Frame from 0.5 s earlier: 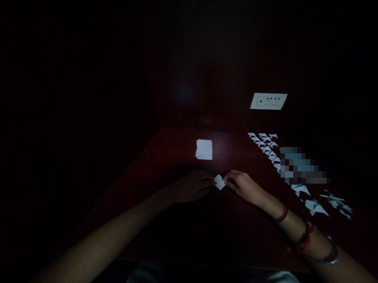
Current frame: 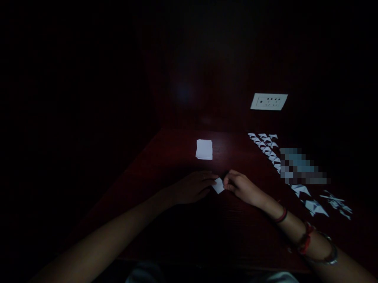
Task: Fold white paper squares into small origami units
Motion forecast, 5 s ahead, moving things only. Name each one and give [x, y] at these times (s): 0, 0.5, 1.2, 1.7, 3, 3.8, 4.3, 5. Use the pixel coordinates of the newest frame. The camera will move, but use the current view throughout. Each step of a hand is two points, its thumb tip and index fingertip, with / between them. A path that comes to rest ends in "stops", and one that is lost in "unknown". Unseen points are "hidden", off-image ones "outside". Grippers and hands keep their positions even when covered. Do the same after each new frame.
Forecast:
right hand: [227, 185]/[225, 187] [224, 186]/[216, 181] [224, 187]/[218, 182] [224, 186]/[218, 181] [223, 187]/[221, 187] [224, 184]/[223, 185] stops

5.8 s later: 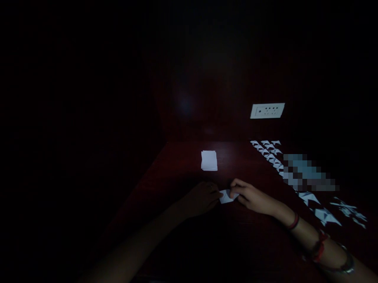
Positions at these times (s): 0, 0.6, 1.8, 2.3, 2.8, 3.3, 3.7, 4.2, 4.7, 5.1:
small folded white paper: [227, 197] [229, 192] [230, 197] [232, 193] [231, 194] [233, 188] stops
left hand: [218, 202]/[224, 197] [221, 202]/[226, 196] [224, 201]/[229, 199] [221, 201]/[227, 198] [224, 201]/[226, 198] [230, 196]/[229, 193] [229, 196]/[231, 185] [228, 194]/[233, 179] [230, 197]/[230, 174] [230, 196]/[229, 173]
right hand: [239, 196]/[231, 199] [236, 187]/[230, 183] [235, 188]/[231, 189] [240, 185]/[239, 190] [239, 191]/[236, 188] [240, 180]/[239, 175] [238, 182]/[237, 175] [239, 182]/[236, 175] [236, 184]/[234, 182] [235, 183]/[235, 186]

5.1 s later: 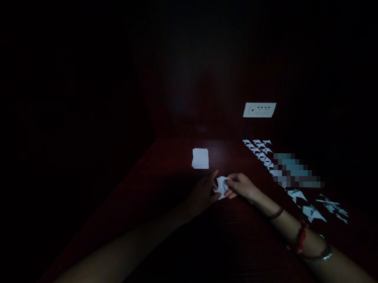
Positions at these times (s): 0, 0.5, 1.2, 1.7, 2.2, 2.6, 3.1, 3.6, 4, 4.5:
small folded white paper: [221, 187] [224, 189] [222, 192] [220, 194] [220, 195] [219, 185] [218, 185] [218, 188] [220, 189] [222, 189]
left hand: [219, 194]/[218, 171] [220, 195]/[221, 177] [218, 193]/[222, 184] [215, 186]/[221, 187] [216, 195]/[219, 189] [215, 188]/[219, 185] stops
right hand: [225, 181]/[224, 184] [226, 185]/[224, 183] [227, 189]/[221, 187] [224, 186]/[220, 189] [222, 191]/[221, 186] [225, 184]/[219, 184] stops

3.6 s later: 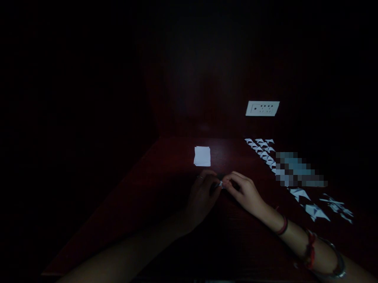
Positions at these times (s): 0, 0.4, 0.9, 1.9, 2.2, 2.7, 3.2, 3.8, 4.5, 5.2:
small folded white paper: [221, 185] [223, 186] [225, 187] [224, 192] [222, 196] [223, 199] [225, 196] stops
left hand: [219, 185]/[221, 184] [217, 186]/[222, 183] [220, 186]/[221, 181] [219, 186]/[217, 171] [218, 189]/[220, 175] [220, 193]/[223, 194] [217, 205]/[224, 201] [217, 206]/[225, 201] [215, 206]/[225, 198] [216, 206]/[227, 201]
right hand: [225, 183]/[223, 186] [225, 183]/[221, 180] [226, 182]/[223, 186] [227, 185]/[224, 185] [226, 190]/[222, 183] [228, 193]/[221, 192] [231, 194]/[220, 193] [233, 195]/[221, 194] [236, 197]/[224, 199] [237, 195]/[225, 197]

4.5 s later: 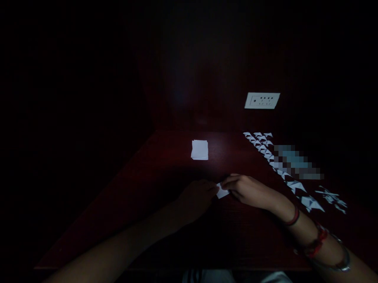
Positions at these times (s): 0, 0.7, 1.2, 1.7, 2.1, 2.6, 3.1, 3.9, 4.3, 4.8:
left hand: [211, 198]/[222, 190] [212, 198]/[223, 193] [211, 200]/[223, 193] [212, 199]/[222, 194] [207, 196]/[221, 191] [200, 189]/[219, 187] [199, 188]/[219, 186] [198, 188]/[218, 187] [198, 189]/[219, 184] [204, 194]/[220, 189]
right hand: [233, 189]/[220, 191] [234, 188]/[222, 189] [234, 191]/[222, 195] [234, 194]/[223, 199] [230, 194]/[224, 195] [227, 191]/[221, 191] [225, 193]/[223, 192] [225, 193]/[221, 196] [227, 194]/[222, 197] [226, 189]/[219, 186]

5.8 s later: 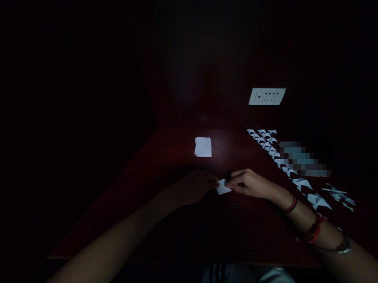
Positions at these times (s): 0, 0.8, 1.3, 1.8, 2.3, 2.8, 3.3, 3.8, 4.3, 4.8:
right hand: [232, 187]/[226, 190] [232, 188]/[224, 186] [232, 190]/[231, 195] [232, 189]/[225, 186] [231, 189]/[221, 181] unknown

